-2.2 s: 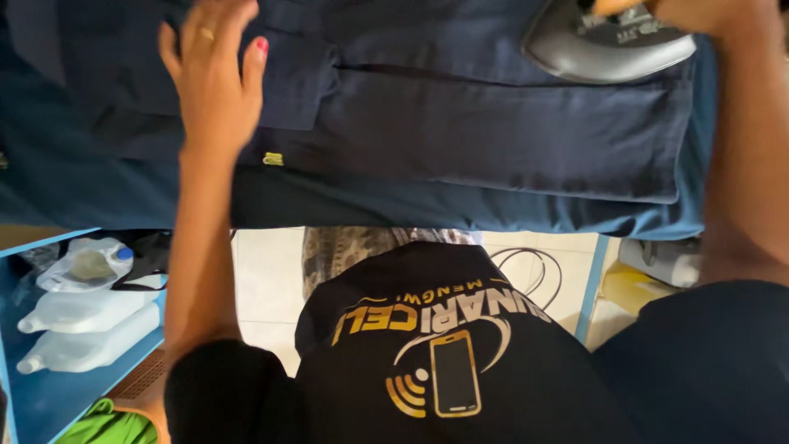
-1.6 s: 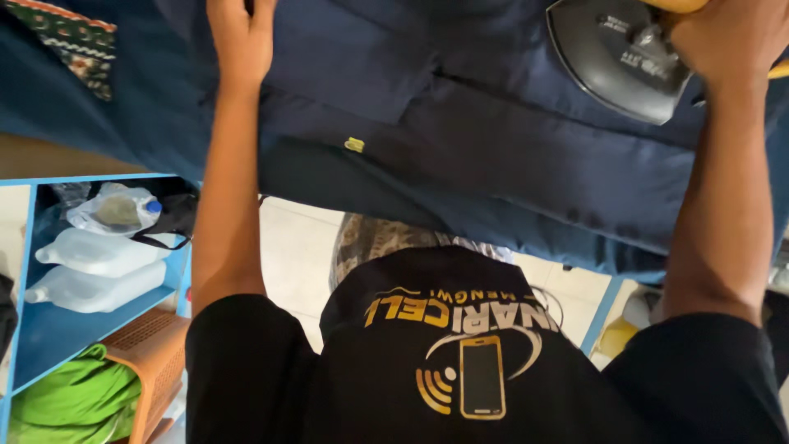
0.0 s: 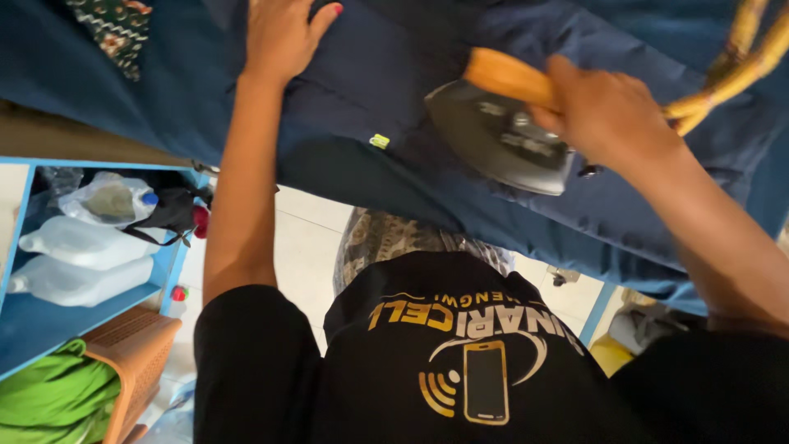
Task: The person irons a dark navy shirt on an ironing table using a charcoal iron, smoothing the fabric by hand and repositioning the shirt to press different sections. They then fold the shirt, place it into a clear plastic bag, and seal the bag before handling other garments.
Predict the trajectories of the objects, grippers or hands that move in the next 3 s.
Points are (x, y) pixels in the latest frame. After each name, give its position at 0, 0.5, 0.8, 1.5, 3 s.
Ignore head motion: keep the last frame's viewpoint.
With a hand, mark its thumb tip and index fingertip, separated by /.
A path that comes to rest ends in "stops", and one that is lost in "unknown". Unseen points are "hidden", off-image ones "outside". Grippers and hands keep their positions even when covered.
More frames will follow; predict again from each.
dark navy shirt: (469, 86) (469, 86) (469, 86) (480, 93) (423, 78)

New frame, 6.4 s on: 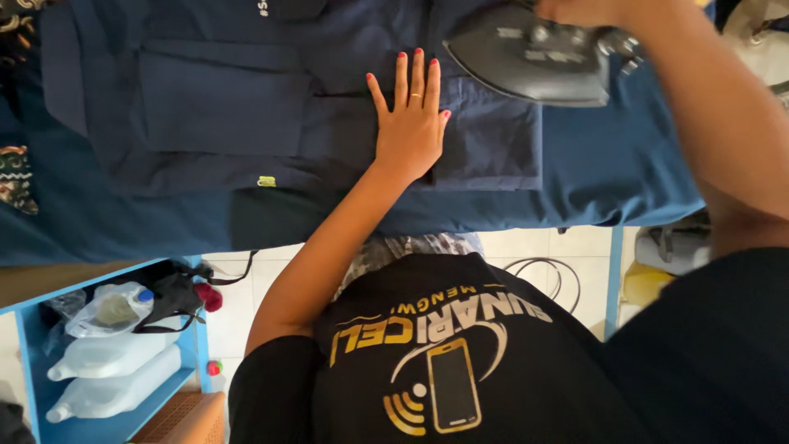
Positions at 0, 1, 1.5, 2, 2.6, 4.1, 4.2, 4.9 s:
dark navy shirt: (296, 92) (296, 92) (296, 92) (296, 92) (346, 75) (267, 54) (263, 58) (248, 65)
iron with wooden handle: (542, 52) (522, 147) hidden hidden outside stops
left hand: (446, 114)/(432, 62) (450, 111)/(452, 68) (446, 119)/(445, 67) (459, 115)/(456, 61) (504, 14)/(514, 6) (156, 15)/outside (142, 11)/outside (138, 30)/(65, 24)
right hand: (558, 21)/(568, 15) (565, 152)/(541, 135) unknown

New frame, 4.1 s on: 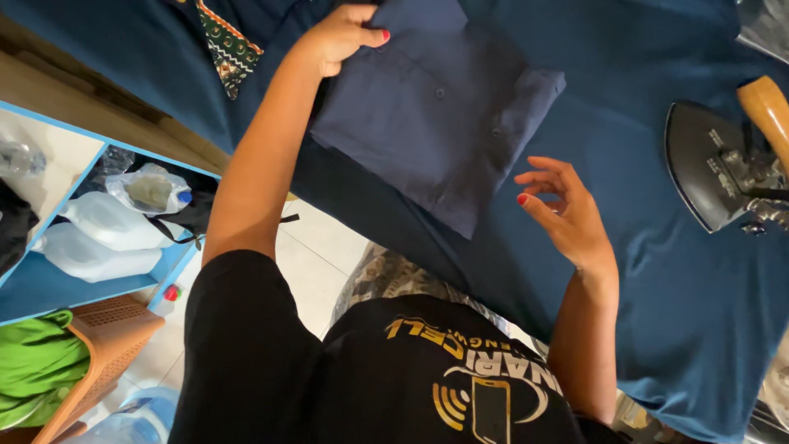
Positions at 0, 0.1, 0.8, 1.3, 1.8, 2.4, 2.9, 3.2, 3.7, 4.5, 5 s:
dark navy shirt: (438, 105) (433, 105) (430, 107) (489, 117) (550, 150) (544, 147) stops
iron with wooden handle: (727, 160) (727, 160) (727, 160) (727, 160) (727, 160) (707, 164) (641, 151) (596, 142) (547, 105) (613, 214) (553, 185)
left hand: (389, 36)/(397, 27) (382, 28)/(384, 10) (362, 33)/outside (419, 39)/(395, 6) (549, 116)/(551, 62) (485, 141)/(489, 92) (477, 130)/(452, 134) (473, 130)/(452, 134) (469, 127)/(449, 133) (467, 145)/(437, 140) (456, 167)/(434, 159)
right hand: (522, 199)/(533, 162) (520, 197)/(530, 160) (499, 158)/(532, 138) (565, 158)/(614, 122) (612, 204)/(656, 183) (746, 137)/(787, 131) unknown

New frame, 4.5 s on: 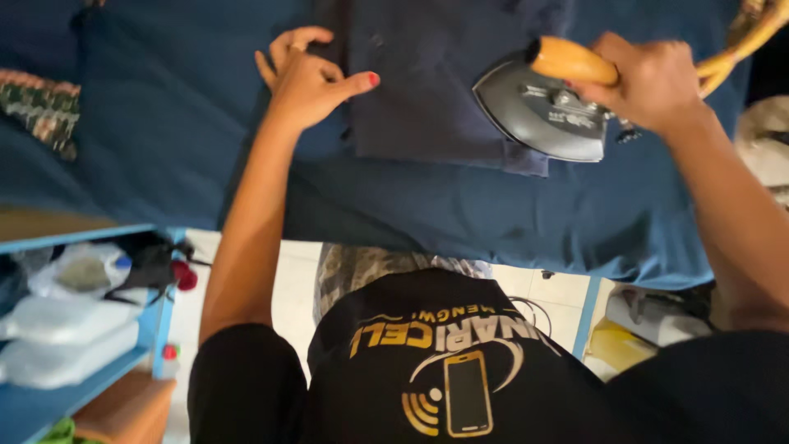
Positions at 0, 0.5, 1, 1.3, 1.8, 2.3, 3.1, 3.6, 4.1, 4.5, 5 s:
dark navy shirt: (444, 68) (444, 68) (444, 68) (444, 68) (444, 68) (444, 68) (444, 68) (443, 86) (437, 84) (441, 79) (441, 54)
iron with wooden handle: (549, 102) (475, 99) (422, 114) (409, 109) (435, 122) (532, 135) (652, 82) (671, 71) stops
left hand: (372, 90)/(339, 98) (371, 119)/(345, 120) (362, 136)/(348, 132) (360, 130)/(345, 126) (356, 126)/(343, 124) (353, 134)/(339, 130) (341, 140)/(327, 138) (352, 100)/(336, 103) (354, 114)/(320, 83) (348, 103)/(336, 64) (392, 47)/(368, 33)
right hand: (575, 83)/(609, 66) (491, 82)/(521, 59) (436, 91)/(457, 69) (420, 82)/(436, 57) (447, 93)/(453, 66) (563, 114)/(586, 92) (683, 64)/(696, 43) (582, 96)/(603, 78) (537, 120)/(561, 90) (530, 122)/(566, 83) (523, 63)/(537, 46)

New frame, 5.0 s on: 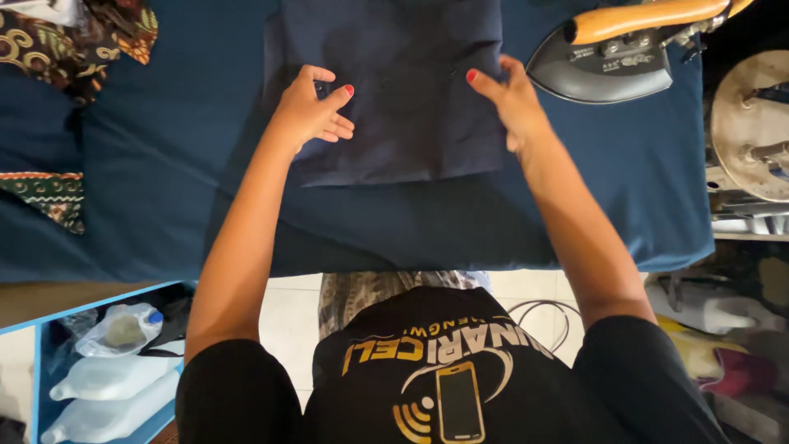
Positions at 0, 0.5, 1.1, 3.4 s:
dark navy shirt: (394, 86) (443, 72) (422, 57) (433, 77)
left hand: (348, 90)/(329, 80) (293, 18)/(357, 26) outside/(367, 0) (427, 31)/outside
right hand: (472, 80)/(487, 61) (465, 50)/(433, 3) (453, 131)/(414, 116) (633, 65)/(644, 23)

